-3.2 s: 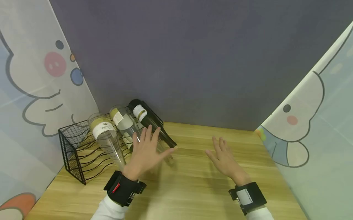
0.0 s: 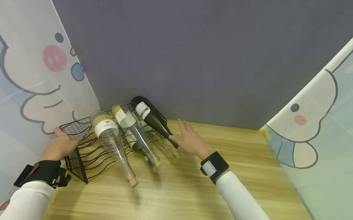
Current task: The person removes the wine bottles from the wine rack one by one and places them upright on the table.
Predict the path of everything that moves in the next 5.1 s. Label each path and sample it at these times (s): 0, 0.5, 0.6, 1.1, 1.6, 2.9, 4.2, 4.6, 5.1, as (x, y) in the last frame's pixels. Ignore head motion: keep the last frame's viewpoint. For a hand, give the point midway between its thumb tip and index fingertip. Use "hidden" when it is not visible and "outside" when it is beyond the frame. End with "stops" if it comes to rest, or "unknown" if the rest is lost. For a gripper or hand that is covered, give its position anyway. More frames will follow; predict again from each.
dark green wine bottle with white label: (151, 118) (152, 117) (151, 117) (151, 117) (151, 117) (154, 114) (170, 108) (177, 108) (190, 109)
right hand: (174, 128) (164, 129) (163, 131) (162, 135) (163, 136) (166, 134) (182, 132) (191, 132) (203, 133)

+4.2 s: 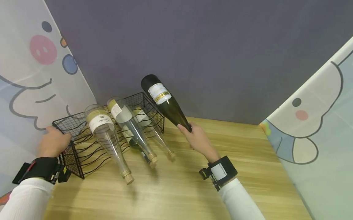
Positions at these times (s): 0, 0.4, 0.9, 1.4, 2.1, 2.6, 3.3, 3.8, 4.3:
dark green wine bottle with white label: (167, 103) (175, 104) (188, 105) (200, 107) (212, 108) (218, 112) (218, 121) (216, 127) (214, 131)
right hand: (180, 128) (188, 128) (201, 129) (213, 132) (224, 134) (230, 138) (231, 145) (230, 149) (229, 153)

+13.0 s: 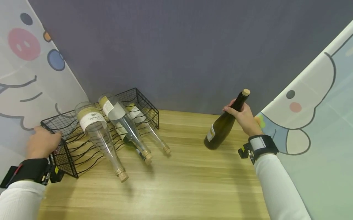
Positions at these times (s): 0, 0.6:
dark green wine bottle with white label: (224, 123) (234, 119)
right hand: (228, 107) (241, 101)

